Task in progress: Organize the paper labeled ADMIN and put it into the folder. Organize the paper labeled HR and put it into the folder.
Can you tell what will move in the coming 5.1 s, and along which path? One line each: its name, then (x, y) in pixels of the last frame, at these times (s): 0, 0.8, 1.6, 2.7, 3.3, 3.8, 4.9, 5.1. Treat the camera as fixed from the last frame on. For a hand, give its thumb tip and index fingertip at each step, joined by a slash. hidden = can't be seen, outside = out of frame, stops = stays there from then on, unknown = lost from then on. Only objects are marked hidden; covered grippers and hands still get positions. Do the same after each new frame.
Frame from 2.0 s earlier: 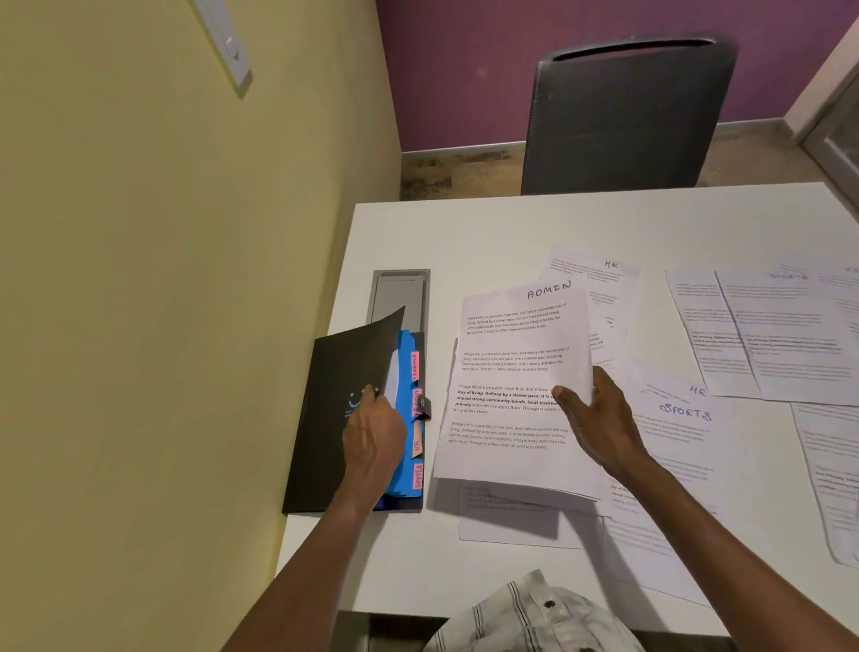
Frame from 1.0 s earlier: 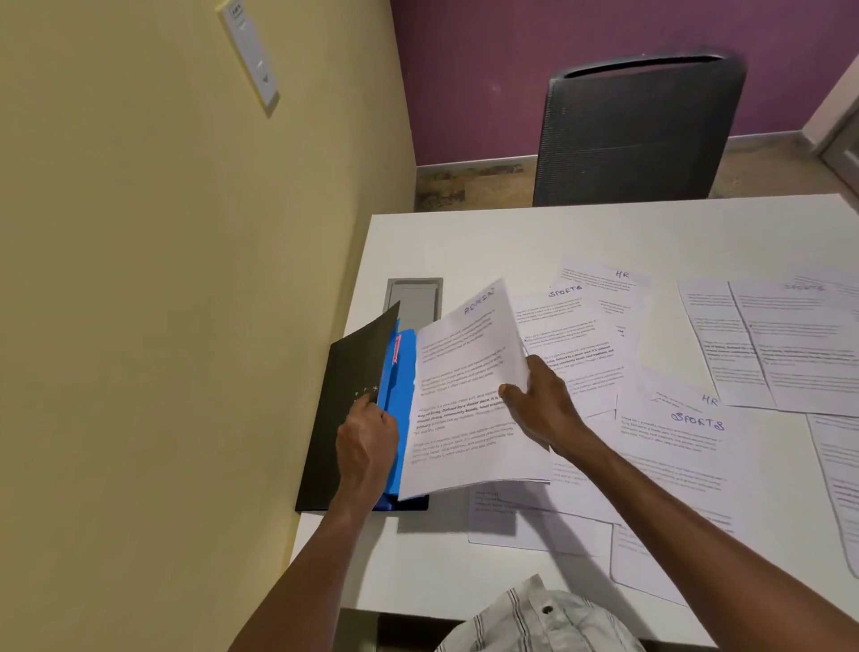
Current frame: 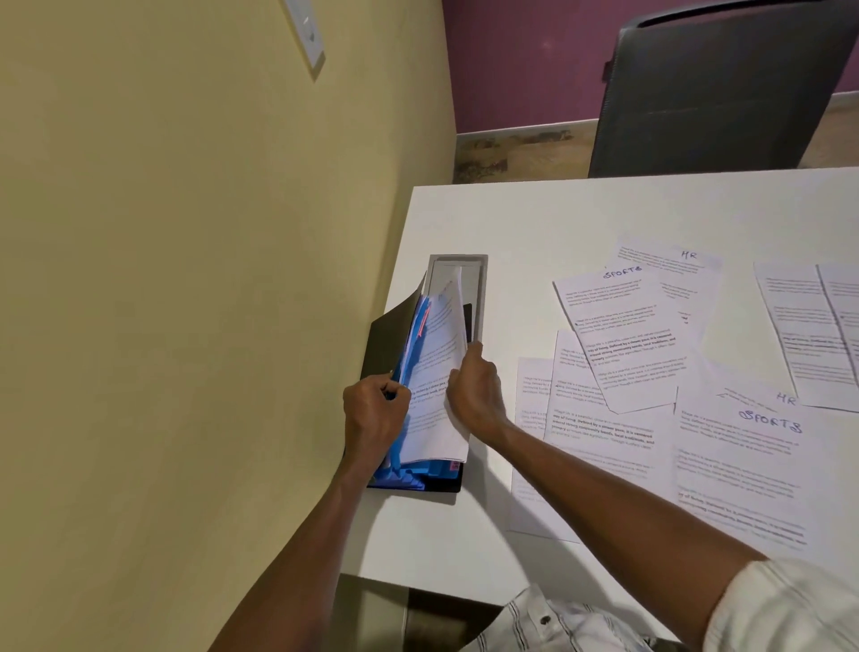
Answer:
sheet labeled HR: (534, 437) (534, 437) (534, 437) (624, 480) (603, 449) (585, 389) (820, 417) outside
left hand: (401, 390)/(401, 401) (406, 390)/(405, 394) (467, 409)/(453, 410) (522, 447)/(513, 446) (508, 436)/(503, 441) (462, 388)/(461, 394) (602, 385)/(594, 371) (624, 395)/(624, 385)
right hand: (447, 361)/(459, 356) (421, 386)/(428, 384) (548, 385)/(543, 395) (689, 495)/(658, 469) (668, 505)/(664, 499) (652, 456)/(667, 473) (774, 450)/(780, 449) (806, 454)/(857, 461)

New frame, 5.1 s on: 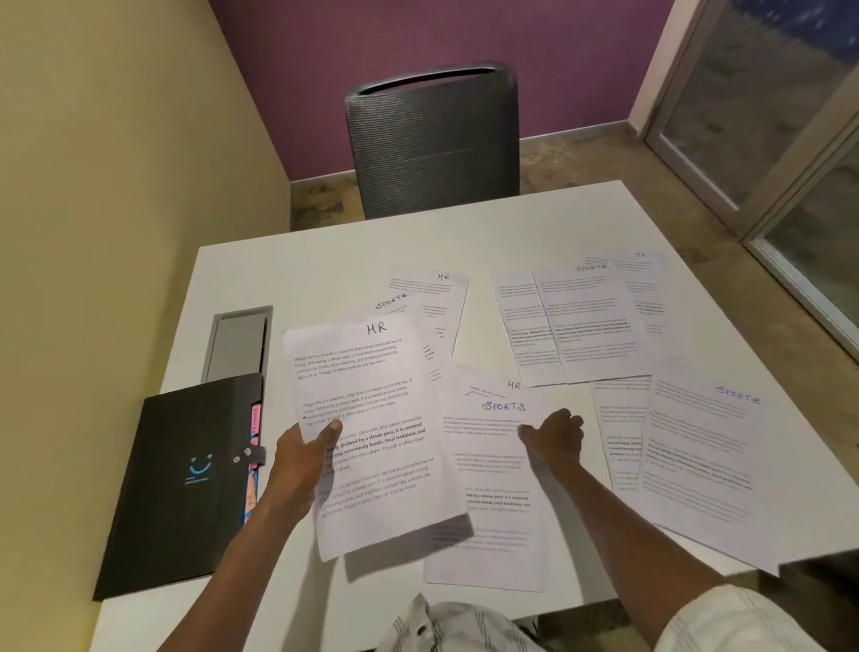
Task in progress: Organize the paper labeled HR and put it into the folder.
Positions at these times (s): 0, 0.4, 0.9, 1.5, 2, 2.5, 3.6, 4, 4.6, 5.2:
sheet labeled HR: (376, 430) (403, 431) (389, 421) (388, 417) (380, 399) (371, 378) hidden hidden hidden hidden
sheet labeled HR: (493, 384) (493, 384) (493, 376) (530, 391) (558, 360) (490, 361) (446, 368) (447, 413) (362, 403) (261, 440)
left hand: (338, 425)/(339, 415) (366, 423)/(368, 414) (353, 415)/(352, 402) (350, 415)/(348, 403) (350, 399)/(353, 389) (385, 371)/(392, 364) (414, 380)/(407, 376) (425, 442)/(412, 433) (324, 418)/(322, 410) (216, 454)/(220, 444)
right hand: (523, 429)/(559, 424) (515, 423)/(541, 397) (523, 372)/(526, 396) (560, 319)/(561, 339) (577, 289)/(576, 306) (542, 214)/(520, 221) (498, 340)/(500, 329) (490, 431)/(490, 411) (427, 422)/(433, 406) (371, 486)/(411, 465)

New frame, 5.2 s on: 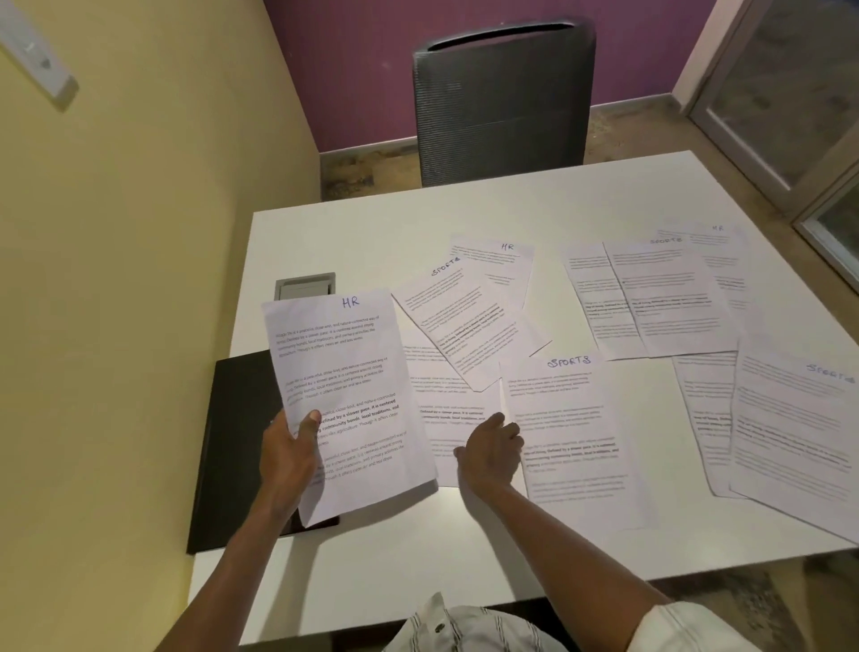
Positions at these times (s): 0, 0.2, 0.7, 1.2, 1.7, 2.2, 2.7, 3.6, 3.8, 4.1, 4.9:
sheet labeled HR: (349, 403) (342, 403) (335, 395) (390, 371) (452, 361) (463, 352) (492, 363) (539, 366) (538, 364) (530, 359) (502, 380)
sheet labeled HR: (706, 414) (706, 414) (706, 414) (706, 414) (706, 414) (706, 414) (722, 394) (678, 395) (724, 406) (765, 378) (631, 416)
sheet labeled SPORTS: (450, 410) (446, 412) (449, 410) (543, 393) (634, 374) (580, 399) (535, 438) stops
left hand: (315, 414)/(314, 405) (307, 412)/(306, 403) (306, 401)/(302, 393) (361, 381)/(356, 370) (421, 367)/(416, 363) (438, 359)/(429, 359) (470, 369)/(457, 368) (514, 370)/(510, 369) (514, 367)/(512, 366) (504, 365)/(500, 363) (478, 390)/(473, 387)
right hand: (454, 454)/(494, 434) (459, 450)/(496, 436) (476, 431)/(492, 432) (603, 375)/(607, 373) (692, 377)/(701, 382) (635, 409)/(623, 408) (682, 422)/(691, 413) (683, 421)/(685, 421) (705, 381)/(722, 394) (776, 323)/(787, 332) (613, 415)/(619, 413)

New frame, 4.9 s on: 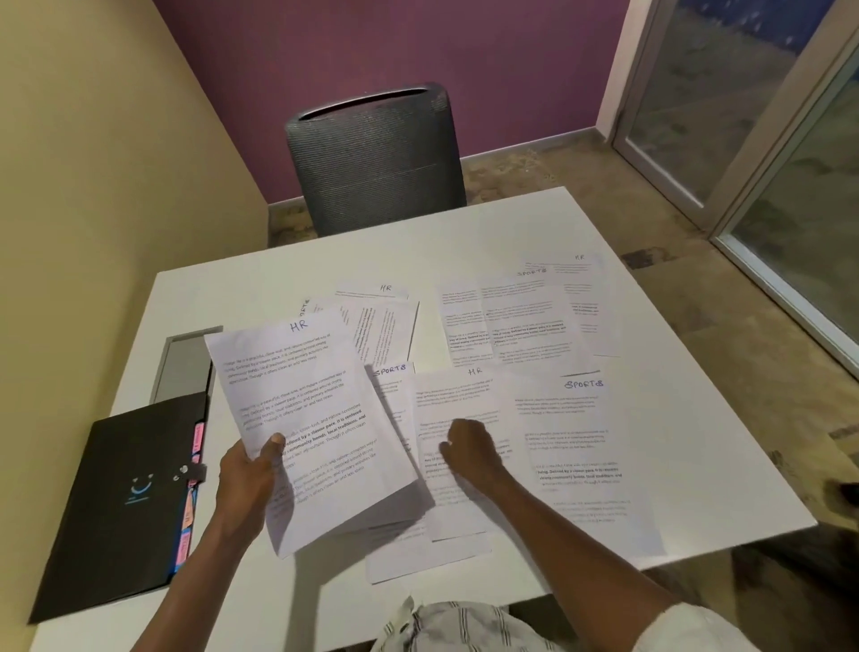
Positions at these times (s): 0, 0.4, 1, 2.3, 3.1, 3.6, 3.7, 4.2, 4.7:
sheet labeled HR: (311, 425) (332, 425) (312, 415) hidden hidden hidden hidden hidden hidden
sheet labeled HR: (467, 446) (471, 448) (468, 386) (400, 408) (414, 383) (459, 342) (466, 334) (486, 308) (471, 319)
left hand: (280, 437)/(282, 434) (300, 434)/(304, 431) (277, 428)/(280, 420) (360, 426)/(358, 412) (377, 380)/(372, 369) (411, 349)/(408, 339) (416, 343)/(413, 333) (437, 323)/(435, 315) (422, 332)/(419, 325)
right hand: (446, 447)/(457, 445) (493, 457)/(530, 439) (515, 386)/(518, 383) (447, 412)/(451, 392) (462, 382)/(462, 376) (574, 339)/(579, 347) (595, 333)/(607, 339) (588, 331)/(614, 329) (607, 321)/(610, 321)

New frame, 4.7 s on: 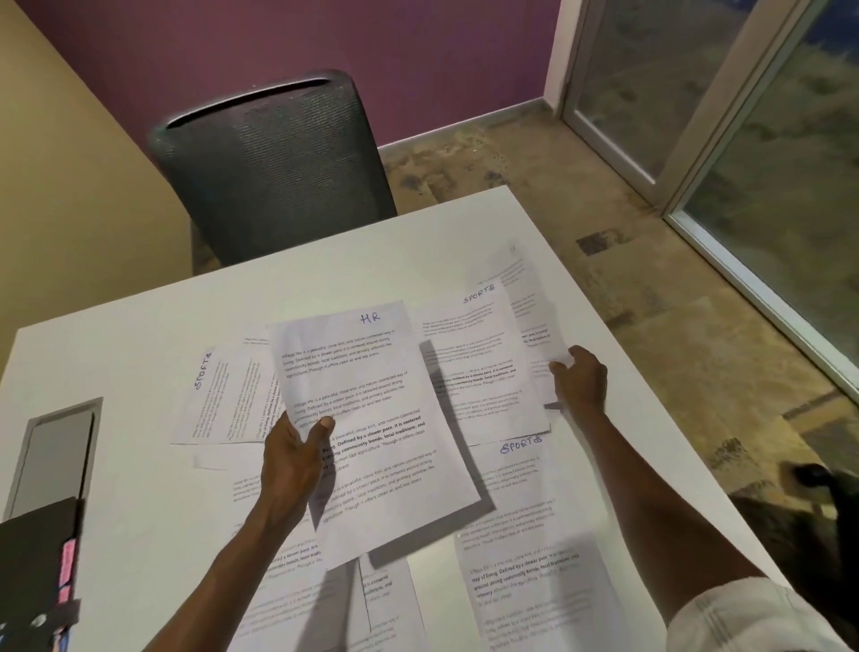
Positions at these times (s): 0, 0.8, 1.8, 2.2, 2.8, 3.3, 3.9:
sheet labeled HR: (373, 430) (308, 446) hidden hidden hidden hidden hidden
sheet labeled HR: (533, 323) (480, 285) (366, 489) (342, 466) (361, 495) (258, 513) (162, 489)
left hand: (328, 420)/(326, 408) (241, 432)/(248, 411) (236, 468)/(272, 475) (276, 489)/(287, 472) (298, 537)/(308, 550) (207, 528)/(214, 509) (120, 500)/(123, 483)
right hand: (557, 366)/(561, 364) (548, 358)/(550, 341) (417, 451)/(434, 422) (414, 468)/(422, 443) (427, 505)/(435, 481) (328, 511)/(331, 491) (313, 427)/(331, 432)

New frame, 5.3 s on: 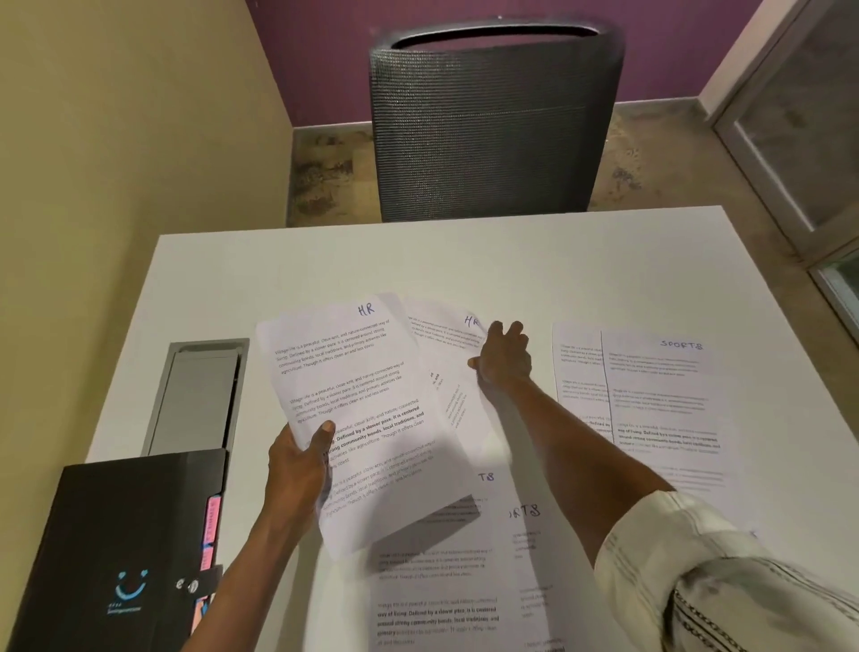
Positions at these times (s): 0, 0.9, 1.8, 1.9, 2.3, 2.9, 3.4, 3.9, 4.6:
sheet labeled HR: (365, 423) (365, 437) (362, 530) (369, 533) (411, 584) (485, 605) hidden hidden hidden
sheet labeled HR: (446, 336) (473, 331) (690, 495) (717, 525) (806, 627) outside outside outside outside
left hand: (330, 425)/(329, 413) (327, 444)/(327, 426) (312, 542)/(302, 509) (319, 550)/(303, 509) (370, 600)/(363, 566) (461, 612)/(456, 577) outside (595, 616)/(568, 567) (568, 638)/(559, 610)
right hand: (472, 361)/(495, 336) (505, 341)/(512, 345) (797, 365)/(776, 366) (843, 392)/(815, 385) outside outside (779, 524)/(744, 498) (767, 590)/(763, 556) outside/(726, 636)

